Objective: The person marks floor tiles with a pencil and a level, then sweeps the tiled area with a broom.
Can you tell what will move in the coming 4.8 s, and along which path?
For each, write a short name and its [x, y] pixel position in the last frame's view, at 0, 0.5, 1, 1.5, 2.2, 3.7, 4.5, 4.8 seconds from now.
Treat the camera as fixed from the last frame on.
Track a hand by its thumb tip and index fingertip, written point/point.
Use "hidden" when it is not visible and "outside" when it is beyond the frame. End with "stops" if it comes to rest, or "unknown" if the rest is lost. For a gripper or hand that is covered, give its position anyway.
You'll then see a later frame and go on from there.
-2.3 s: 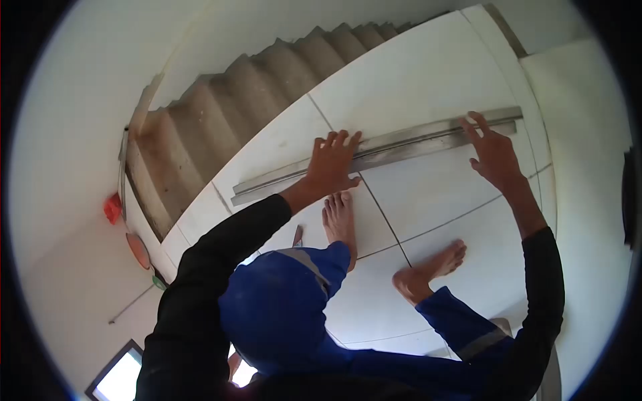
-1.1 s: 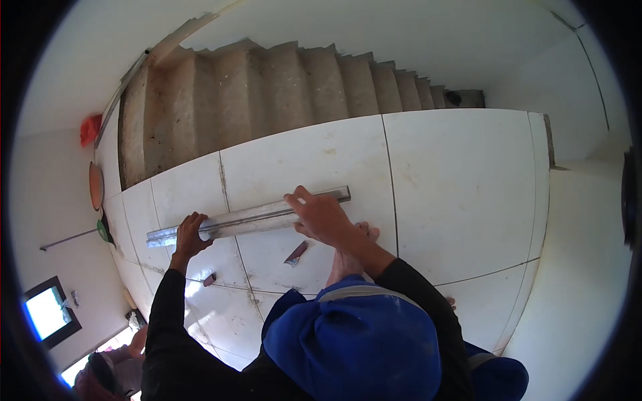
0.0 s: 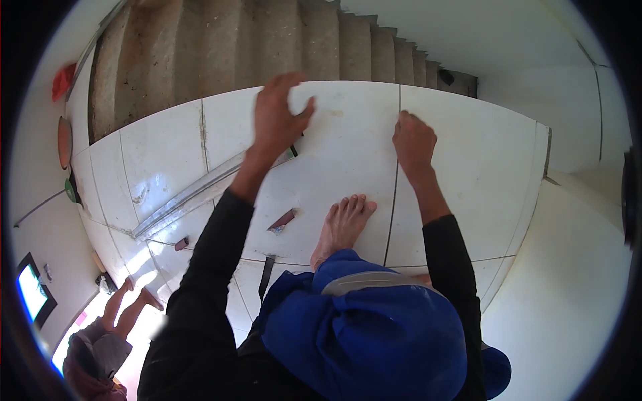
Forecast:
small pencil-like marking tool: hidden hidden [409, 171] [402, 140] [410, 164] [573, 240] [541, 135] [535, 180]
left hand: [311, 100]/[305, 78] [527, 127]/[531, 116] [542, 165]/[549, 157] [468, 75]/[467, 60] [384, 71]/[371, 57] [489, 129]/[500, 125] [512, 155]/[520, 138] [512, 156]/[521, 139]
right hand: [402, 123]/[404, 121] [399, 209]/[402, 201] [409, 175]/[412, 172] [406, 145]/[408, 147] [409, 164]/[412, 168] [572, 232]/[571, 228] [541, 131]/[542, 133] [535, 178]/[537, 176]

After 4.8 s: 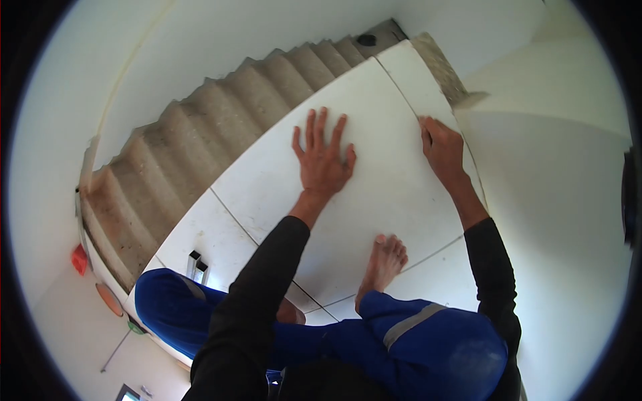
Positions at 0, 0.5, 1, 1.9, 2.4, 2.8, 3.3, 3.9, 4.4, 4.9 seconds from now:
small pencil-like marking tool: [425, 131] [459, 188] [459, 198] [495, 267] [448, 255] [435, 263] [451, 252] [466, 242] [474, 236] [485, 228]
left hand: [349, 145]/[344, 116] [347, 129]/[346, 108] [382, 84]/[401, 64] [429, 153]/[449, 138] [429, 144]/[447, 131] stops
right hand: [426, 128]/[426, 124] [457, 183]/[458, 182] [460, 197]/[460, 197] [495, 269]/[497, 270] [450, 254]/[450, 256] [437, 261]/[435, 264] [456, 249]/[455, 251] [467, 242]/[464, 244] [476, 235]/[474, 237] [485, 229]/[483, 231]

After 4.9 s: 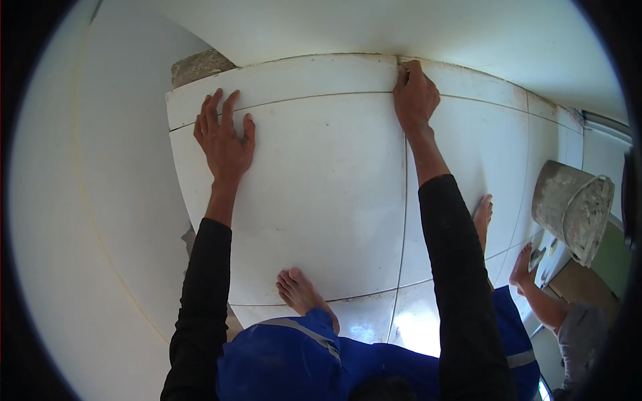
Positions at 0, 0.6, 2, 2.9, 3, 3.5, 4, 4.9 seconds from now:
small pencil-like marking tool: [404, 70] [513, 123] [411, 93] [371, 99] [368, 103] [179, 133] [284, 102] [297, 202]
right hand: [404, 72]/[407, 75] [508, 117]/[509, 121] [401, 91]/[404, 91] [354, 95]/[358, 93] [352, 98]/[356, 98] [174, 136]/[177, 135] [278, 104]/[279, 103] [288, 202]/[289, 196]

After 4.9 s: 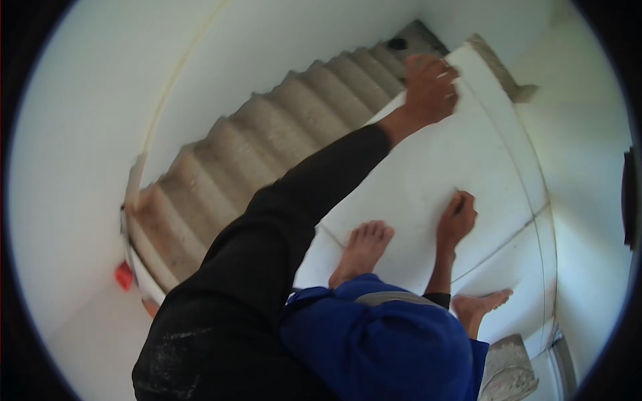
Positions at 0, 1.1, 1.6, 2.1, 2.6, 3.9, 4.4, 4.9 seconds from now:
small pencil-like marking tool: [459, 203] [543, 286] [526, 337] [549, 262] [547, 271] [514, 323] [455, 360] [456, 355]
left hand: [454, 89]/[460, 74] [527, 171]/[535, 149] [459, 274]/[460, 261] unknown
right hand: [456, 196]/[458, 194] [543, 285]/[546, 282] [527, 335]/[528, 337] [550, 259]/[549, 257] [547, 266]/[547, 266] [516, 321]/[516, 321] [457, 359]/[456, 358] [456, 357]/[455, 356]

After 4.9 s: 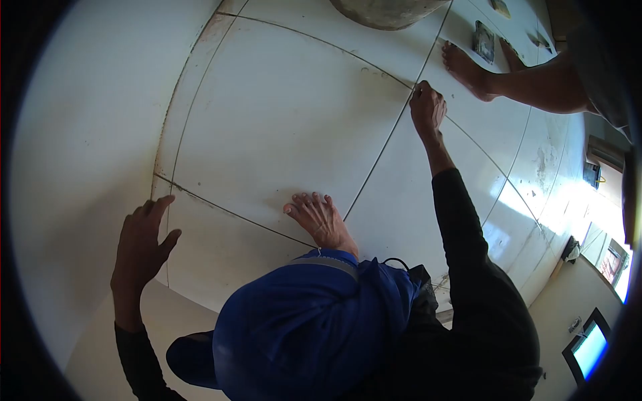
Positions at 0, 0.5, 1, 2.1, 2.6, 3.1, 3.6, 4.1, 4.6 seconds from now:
small pencil-like marking tool: [417, 91] [424, 92] [393, 134] [498, 166] [441, 112] [506, 180] [501, 200] [450, 281] [481, 235]
left hand: [174, 236]/[170, 199] [205, 189]/[215, 155] [255, 179]/[267, 157] [247, 159]/[263, 135] [267, 165]/[284, 145] [236, 182]/[250, 162] [252, 183]/[268, 163] [267, 188]/[285, 168] [253, 144]/[270, 124]
right hand: [420, 89]/[420, 92] [423, 88]/[421, 90] [392, 129]/[392, 130] [497, 165]/[498, 166] [446, 117]/[445, 119] [507, 178]/[506, 180] [504, 198]/[502, 200] [452, 277]/[451, 279] [483, 231]/[483, 232]

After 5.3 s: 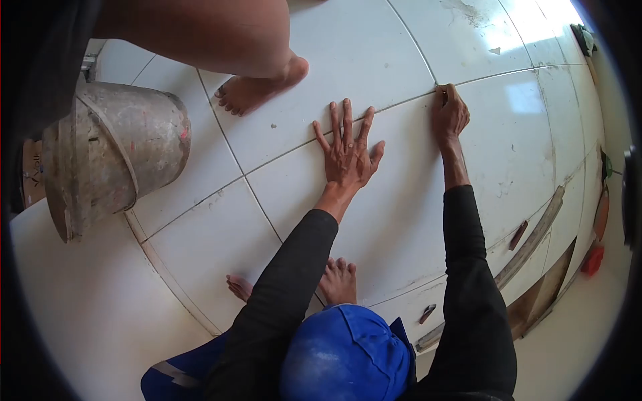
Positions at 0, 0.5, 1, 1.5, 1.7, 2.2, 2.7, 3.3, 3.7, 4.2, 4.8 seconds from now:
small pencil-like marking tool: [442, 95] [435, 73] [419, 41] [435, 62] [432, 56] [437, 59] [451, 102] [459, 129] [401, 105] [334, 202] hidden
left hand: [378, 139]/[371, 107] [376, 140]/[372, 108] [374, 139]/[370, 110] [371, 137]/[369, 108] [372, 140]/[369, 112] [372, 138]/[368, 111] [373, 138]/[369, 109] [375, 141]/[374, 113] [369, 141]/[356, 107] [306, 209]/[296, 174] unknown
right hand: [439, 87]/[440, 91] [431, 69]/[433, 71] [416, 38]/[419, 39] [431, 61]/[433, 63] [425, 51]/[427, 52] [426, 55]/[430, 56] [444, 95]/[447, 99] [456, 122]/[456, 123] [405, 109]/[404, 111] [334, 204]/[341, 202] outside

